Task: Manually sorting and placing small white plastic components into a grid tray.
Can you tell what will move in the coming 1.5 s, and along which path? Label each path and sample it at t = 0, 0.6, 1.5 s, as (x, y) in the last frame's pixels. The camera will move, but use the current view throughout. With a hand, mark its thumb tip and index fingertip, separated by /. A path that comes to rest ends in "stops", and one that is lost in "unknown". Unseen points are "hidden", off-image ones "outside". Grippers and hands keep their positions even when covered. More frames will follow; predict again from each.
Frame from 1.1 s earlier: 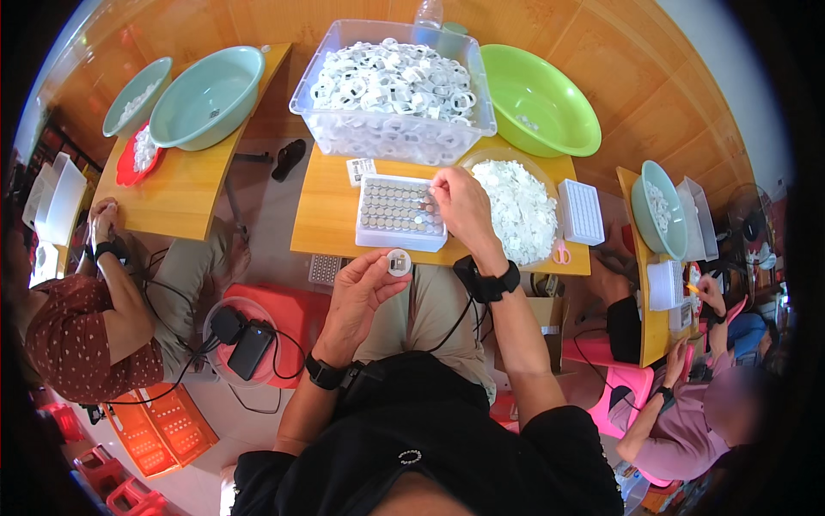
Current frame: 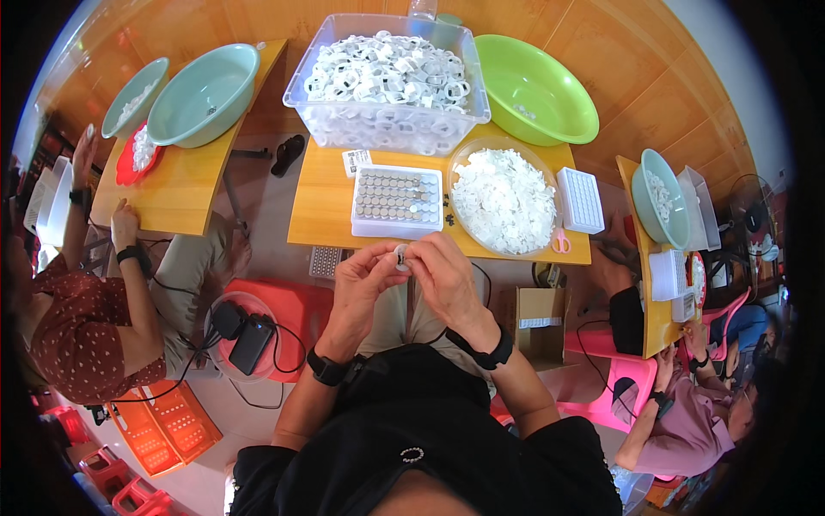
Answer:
small round white plastic housing: (402, 258) (422, 258) (432, 263)
left hand: (390, 255)/(399, 245) (412, 258)/(419, 245) (421, 264)/(432, 253)
right hand: (414, 263)/(412, 252) (433, 264)/(433, 253) (436, 261)/(442, 250)

